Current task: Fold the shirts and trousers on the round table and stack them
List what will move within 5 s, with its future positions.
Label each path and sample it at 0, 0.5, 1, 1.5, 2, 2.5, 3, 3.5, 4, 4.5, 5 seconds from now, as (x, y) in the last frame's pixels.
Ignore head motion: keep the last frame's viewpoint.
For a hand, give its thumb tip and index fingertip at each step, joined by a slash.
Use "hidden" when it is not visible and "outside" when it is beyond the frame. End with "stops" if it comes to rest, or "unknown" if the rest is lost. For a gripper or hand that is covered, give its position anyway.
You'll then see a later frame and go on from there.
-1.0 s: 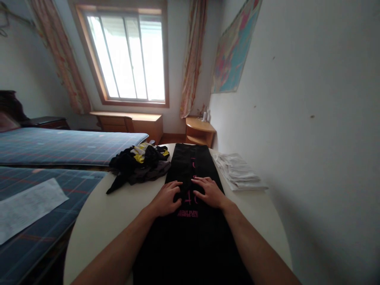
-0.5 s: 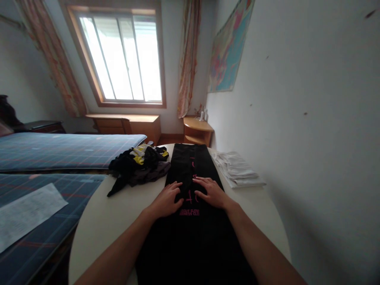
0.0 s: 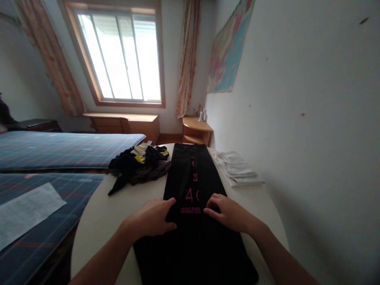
black T-shirt with pink print: (191, 194) (195, 199) (196, 201) (198, 203) (197, 200) (195, 196) stops
left hand: (174, 226)/(175, 206) (183, 247)/(188, 214) outside/(180, 268) (178, 281)/(184, 267) (194, 223)/(202, 221) (203, 232)/(211, 226) (207, 240)/(210, 240) (206, 243)/(212, 246) (203, 246)/(212, 247) (205, 251)/(213, 251) (205, 252)/(210, 251)
right hand: (205, 210)/(208, 210) (226, 235)/(224, 231) (243, 209)/(241, 209) outside/(227, 262) (213, 238)/(204, 237) (205, 205)/(202, 207) (203, 197)/(197, 198) (203, 196)/(195, 196) (199, 195)/(195, 194) (197, 186)/(195, 184) (196, 165)/(195, 164)

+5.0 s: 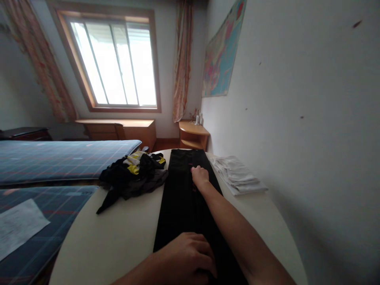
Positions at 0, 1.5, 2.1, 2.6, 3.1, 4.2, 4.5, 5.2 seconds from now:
black T-shirt with pink print: (193, 210) (195, 212) (193, 213) (193, 212) (195, 214) (196, 211) (197, 227) (192, 198)
left hand: (209, 283)/(215, 280) outside (182, 224)/(183, 203) (187, 242)/(196, 214) (191, 283)/(201, 237) outside outside (173, 195)/(177, 182)
right hand: (194, 173)/(194, 172) (193, 192)/(192, 182) (203, 205)/(203, 191) (196, 218)/(195, 201) (198, 250)/(196, 214) outside/(208, 283) outside (208, 198)/(199, 187)

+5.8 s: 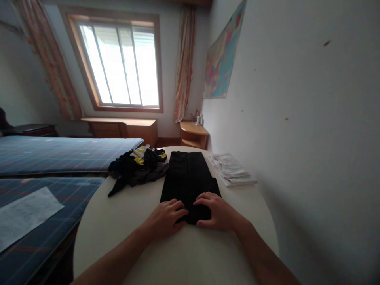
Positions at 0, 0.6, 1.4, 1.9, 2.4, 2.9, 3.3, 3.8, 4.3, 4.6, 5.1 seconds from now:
black T-shirt with pink print: (189, 186) (190, 195) (192, 200) (191, 202) (191, 202) (192, 213) (192, 214) (193, 213) (195, 206) (193, 189) (190, 198)
left hand: (183, 223)/(189, 215) (186, 233)/(186, 234) (177, 200)/(178, 186) (170, 191)/(168, 184) (167, 193)/(164, 183) (166, 210)/(165, 199) (181, 212)/(178, 204) (176, 216)/(178, 208) (176, 172)/(179, 167) (176, 152)/(179, 149) (174, 165)/(178, 163)
right hand: (200, 225)/(194, 206) (203, 235)/(201, 231) (210, 196)/(207, 190) (212, 194)/(213, 188) (214, 196)/(213, 190) (220, 212)/(218, 207) (214, 218)/(213, 207) (212, 213)/(209, 210) (212, 171)/(208, 170) (208, 151)/(204, 149) (201, 166)/(199, 164)

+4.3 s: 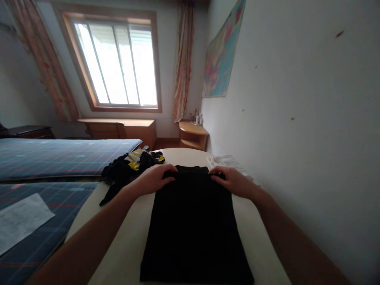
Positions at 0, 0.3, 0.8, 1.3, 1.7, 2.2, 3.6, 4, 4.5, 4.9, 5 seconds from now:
black T-shirt with pink print: (194, 218) (192, 196) (189, 204) (190, 201) (190, 199) (188, 198) (189, 198) (190, 228) (190, 242) stops
left hand: (173, 178)/(177, 173) (174, 156)/(177, 152) (172, 169)/(176, 166) (178, 169)/(179, 163) (181, 186)/(180, 176) (178, 201)/(181, 190) (164, 190)/(166, 186) (165, 188)/(166, 184) (167, 191)/(167, 178) (166, 191)/(168, 178) (166, 191)/(171, 183)
right hand: (213, 177)/(209, 175) (208, 154)/(203, 152) (201, 169)/(198, 167) (197, 168)/(197, 162) (192, 177)/(195, 171) (188, 197)/(190, 186) (188, 239)/(183, 230) outside (186, 217)/(183, 197) (205, 191)/(207, 183) (208, 190)/(209, 183)

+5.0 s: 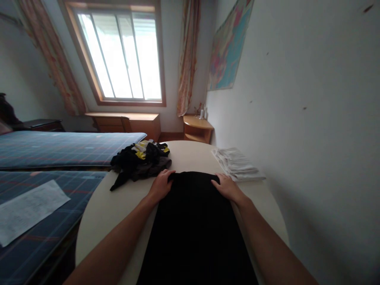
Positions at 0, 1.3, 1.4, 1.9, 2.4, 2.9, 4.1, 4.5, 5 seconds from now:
black T-shirt with pink print: (195, 226) (195, 201) (195, 200) (195, 198) (194, 196) (194, 197) (195, 207) stops
left hand: (171, 180)/(176, 172) (171, 166)/(170, 162) (170, 165)/(169, 162) (164, 168)/(164, 163) (169, 169)/(168, 165) (170, 170)/(168, 166) (164, 177)/(165, 176) (166, 191)/(172, 183) (167, 186)/(170, 180)
right hand: (212, 181)/(214, 174) (219, 168)/(222, 165) (220, 168)/(222, 165) (227, 167)/(228, 162) (221, 167)/(222, 161) (219, 169)/(216, 167) (221, 180)/(220, 183) (223, 192)/(216, 184) (219, 188)/(213, 183)

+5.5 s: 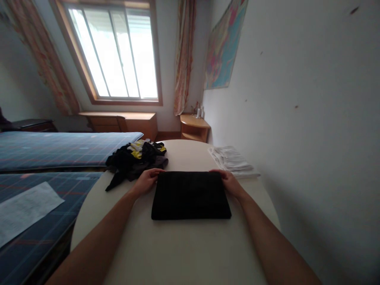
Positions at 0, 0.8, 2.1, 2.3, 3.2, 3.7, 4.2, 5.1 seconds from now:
black T-shirt with pink print: (191, 194) (191, 194) (194, 211) (196, 213) (219, 175) (234, 147) (236, 157) (235, 158)
left hand: (165, 178)/(166, 174) (186, 201)/(187, 182) (177, 179)/(176, 167) (177, 177)/(177, 170) (179, 184)/(180, 176) (180, 188)/(181, 179) (180, 187)/(181, 179) (146, 167)/(148, 160)
right hand: (214, 179)/(208, 174) (193, 196)/(196, 178) (192, 185)/(195, 185) (194, 189)/(197, 186) (212, 155)/(212, 151) (234, 133)/(238, 132) (226, 150)/(231, 147) (196, 184)/(195, 178)

